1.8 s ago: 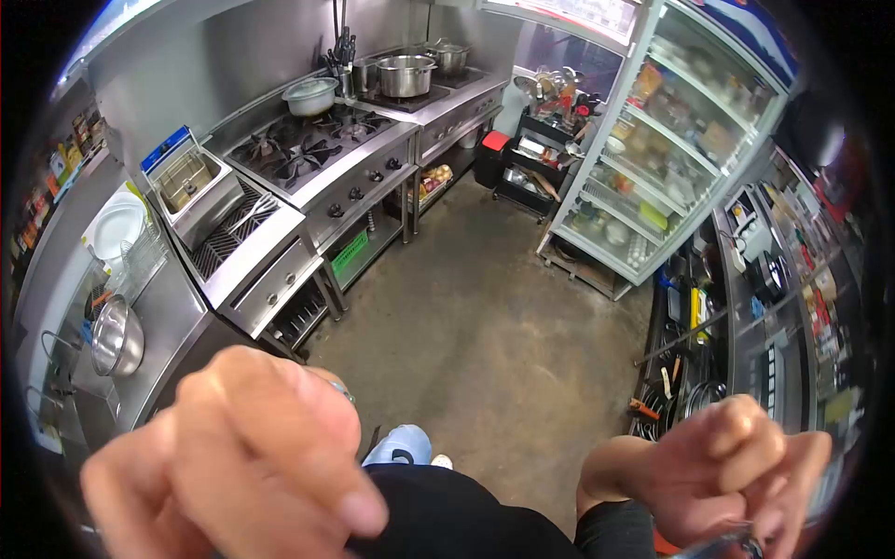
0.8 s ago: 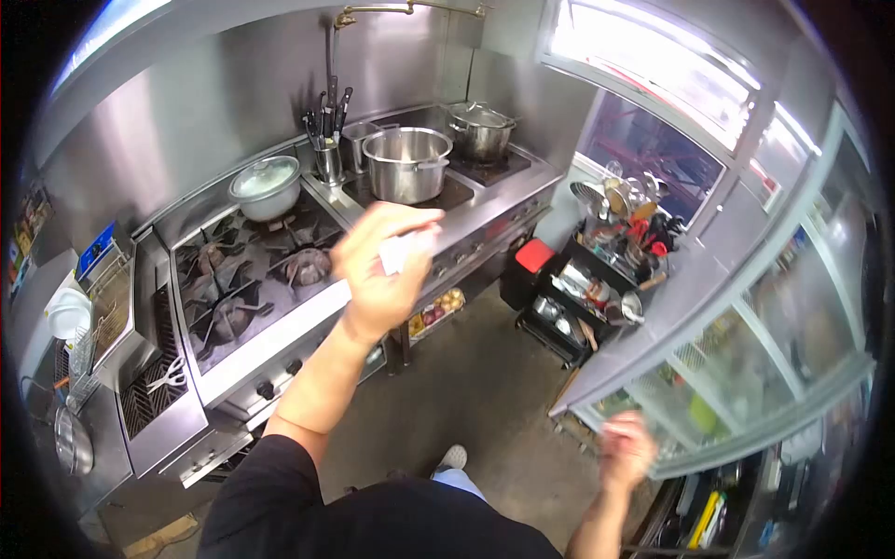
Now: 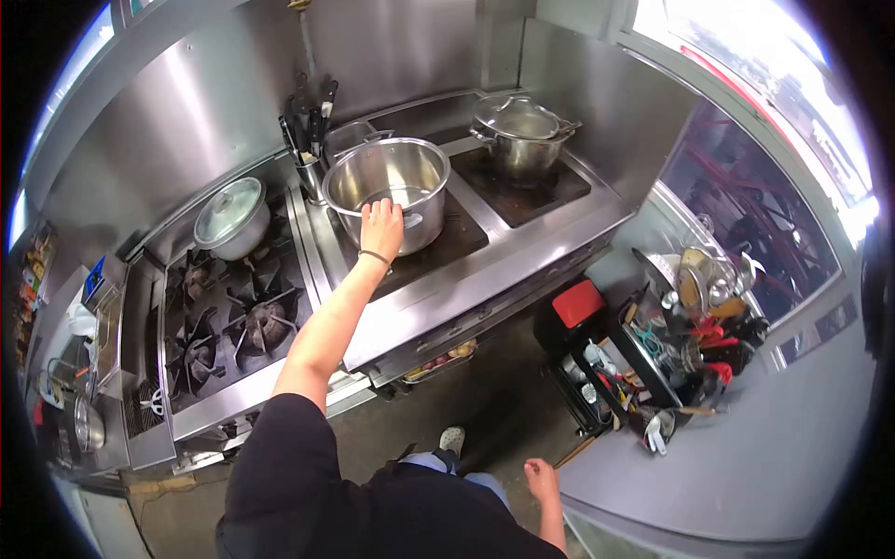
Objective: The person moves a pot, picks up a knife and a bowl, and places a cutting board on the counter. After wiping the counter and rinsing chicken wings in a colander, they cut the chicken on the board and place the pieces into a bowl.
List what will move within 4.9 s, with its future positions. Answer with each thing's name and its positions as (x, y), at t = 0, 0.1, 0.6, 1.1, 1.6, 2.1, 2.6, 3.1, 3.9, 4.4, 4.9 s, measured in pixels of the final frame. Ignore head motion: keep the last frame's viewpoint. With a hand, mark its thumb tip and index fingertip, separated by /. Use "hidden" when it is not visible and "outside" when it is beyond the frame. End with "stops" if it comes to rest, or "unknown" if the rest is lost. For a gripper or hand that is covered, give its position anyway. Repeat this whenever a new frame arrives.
open steel stockpot: (387, 191) (388, 193) (414, 244) (483, 319) (526, 428) (536, 365) hidden hidden hidden hidden hidden
left hand: (397, 212)/(396, 207) (400, 216)/(401, 210) (416, 308)/(429, 281) (480, 400)/(489, 382) (494, 322)/(499, 305) (478, 313)/(487, 276) (474, 327)/(479, 283) (482, 320)/(483, 281) (483, 313)/(481, 281) (484, 307)/(483, 283) (459, 388)/(454, 388)
right hand: (526, 462)/(529, 459) (536, 434)/(541, 429) (462, 311)/(465, 262) (494, 388)/(522, 376) (544, 408)/(556, 423) (561, 360)/(555, 367) (532, 337)/(522, 330) (506, 330)/(496, 329) (527, 419)/(528, 425) (550, 382)/(548, 384) (590, 379)/(586, 378)

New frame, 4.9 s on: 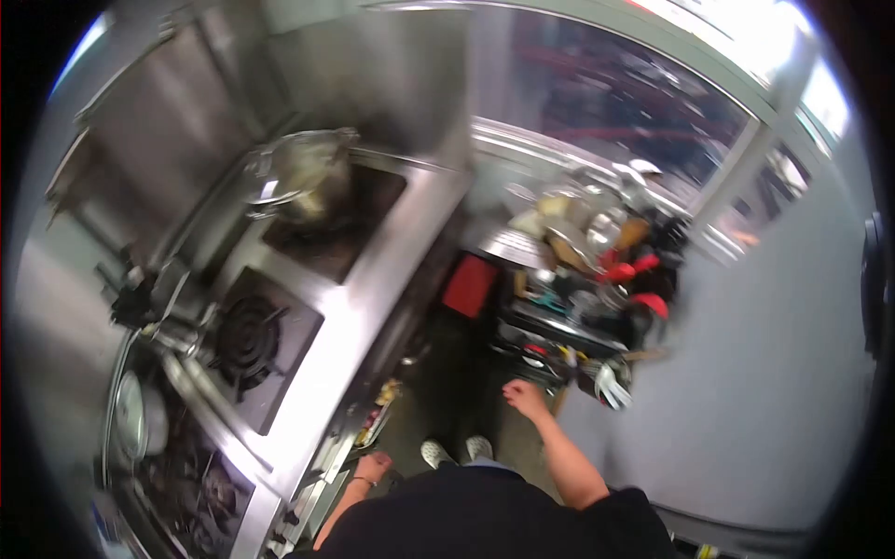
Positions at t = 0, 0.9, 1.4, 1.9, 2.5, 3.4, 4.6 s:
black-handled chef's knife: hidden hidden (123, 329) (57, 342) hidden hidden hidden
left hand: (388, 457)/(385, 458) outside outside outside outside unknown
right hand: (505, 386)/(502, 386) (210, 398)/(215, 396) (112, 331)/(113, 309) unknown

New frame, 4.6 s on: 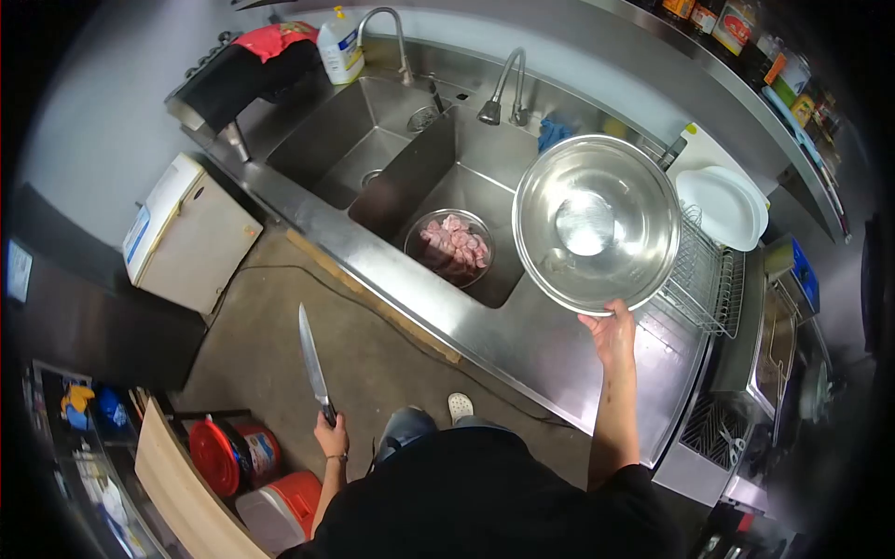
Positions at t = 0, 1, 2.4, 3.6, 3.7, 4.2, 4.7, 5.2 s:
black-handled chef's knife: (315, 366) (507, 299) (653, 351) (722, 296) (717, 301) (679, 361) (685, 395) (630, 384)
large steel mixing bowl: (596, 224) (700, 465) (715, 447) stops
white cutting board with green trim: (708, 157) (708, 157) (724, 171) (748, 170) (749, 167) (717, 140) (640, 277) (592, 357)
left hand: (339, 409)/(333, 414) (462, 311)/(459, 298) (706, 155)/(712, 138) (741, 126)/(738, 118) (737, 119)/(736, 110) (657, 92)/(655, 79) (607, 200)/(610, 175) (604, 286)/(608, 273)
right hand: (608, 299)/(601, 290) (671, 485)/(667, 479) (630, 380)/(626, 387) (700, 297)/(690, 303) (695, 306)/(685, 311) (658, 367)/(648, 378) (661, 409)/(648, 412) (628, 421)/(639, 424)

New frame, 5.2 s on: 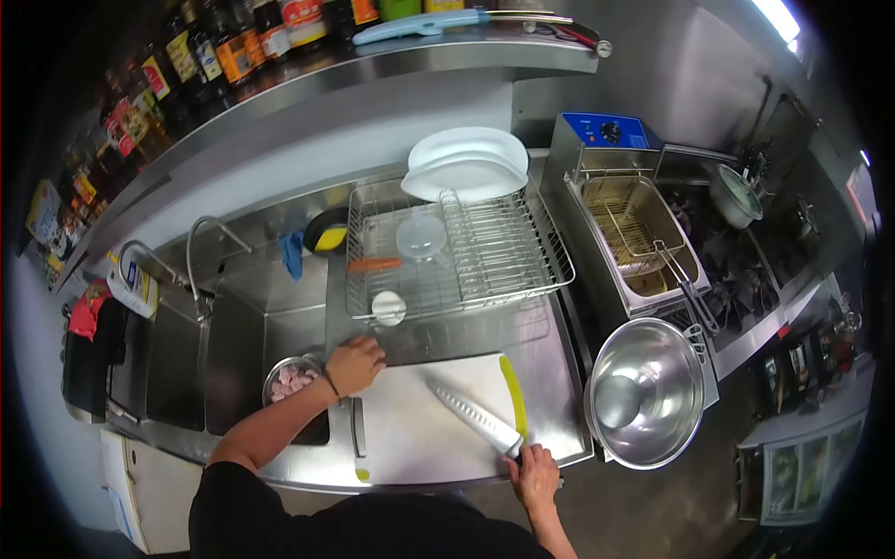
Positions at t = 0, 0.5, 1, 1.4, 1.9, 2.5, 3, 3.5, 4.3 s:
black-handled chef's knife: (482, 422) (485, 418) (483, 417) (483, 419) (484, 416) (483, 416) (486, 414) (488, 414) (539, 399)
stack of white oval plates: (466, 165) (473, 163) (479, 162) (481, 164) (476, 160) (460, 161) (487, 162) (477, 159) (477, 159)
left hand: (384, 364)/(380, 348) (448, 154)/(443, 140) (478, 131)/(491, 122) (482, 132)/(494, 125) (475, 132)/(477, 101) (466, 136)/(462, 116) (499, 145)/(502, 116) (468, 136)/(461, 103) (353, 415)/(346, 419)
right hand: (508, 455)/(524, 448) (503, 452)/(521, 448) (502, 454)/(520, 445) (500, 454)/(520, 451) (502, 452)/(521, 451) (501, 453)/(521, 447) (499, 454)/(518, 452) (501, 452)/(519, 451) (511, 429)/(516, 433)

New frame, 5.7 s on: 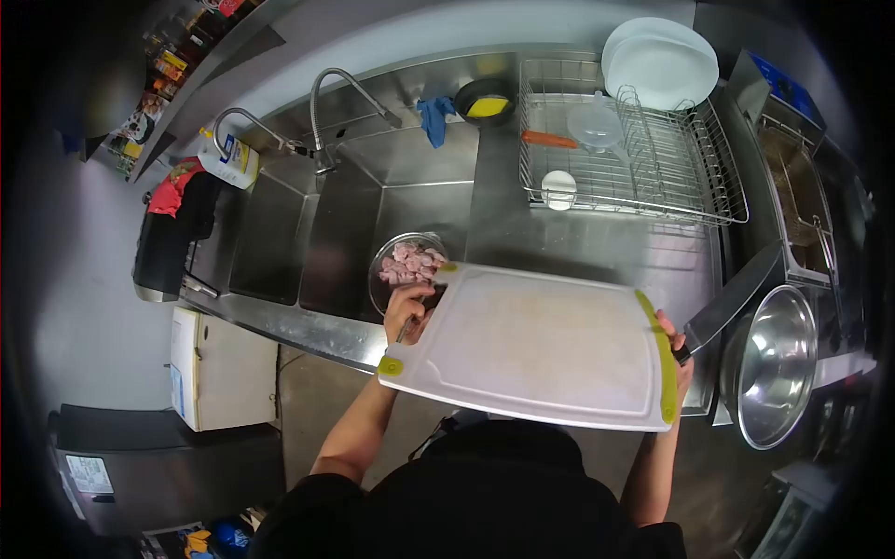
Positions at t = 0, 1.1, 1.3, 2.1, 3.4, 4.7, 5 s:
black-handled chef's knife: (720, 310) (582, 331) (574, 328) (539, 345) (554, 348) (551, 333) (557, 335)
white cutting board with green trim: (531, 347) (551, 333) stops
blue cleaning cloth: (435, 117) (435, 117) (435, 117) (444, 124) (661, 242) (409, 142) (336, 129)
left hand: (438, 305)/(420, 310) (466, 298)/(462, 282) (461, 298)/(458, 283) (450, 122)/(435, 105) (658, 264)/(667, 258) (399, 159)/(407, 145) (332, 133)/(330, 121)
right hand: (666, 337)/(672, 344) (626, 360)/(627, 342) (619, 362)/(620, 343) (572, 389)/(579, 367) (572, 380)/(583, 358) (565, 386)/(584, 365) (567, 380)/(585, 366)

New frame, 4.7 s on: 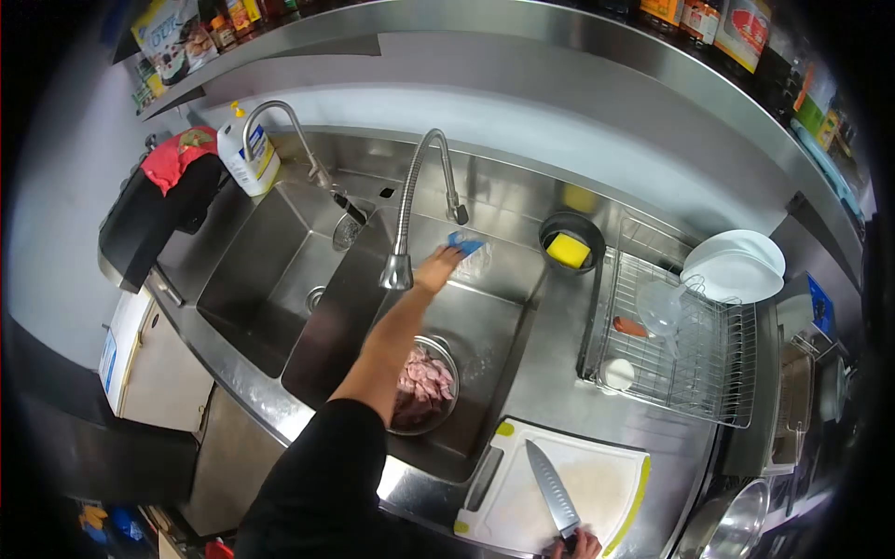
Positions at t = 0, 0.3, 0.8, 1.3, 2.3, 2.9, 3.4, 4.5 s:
blue cleaning cloth: (466, 245) (391, 192) (432, 204) (496, 227) (508, 210) stops
left hand: (448, 260)/(463, 248) (384, 195)/(389, 180) (424, 218)/(429, 205) (484, 234)/(492, 215) (468, 226)/(473, 214) (439, 226)/(448, 219) (423, 358)/(426, 353) (456, 211)/(443, 217)

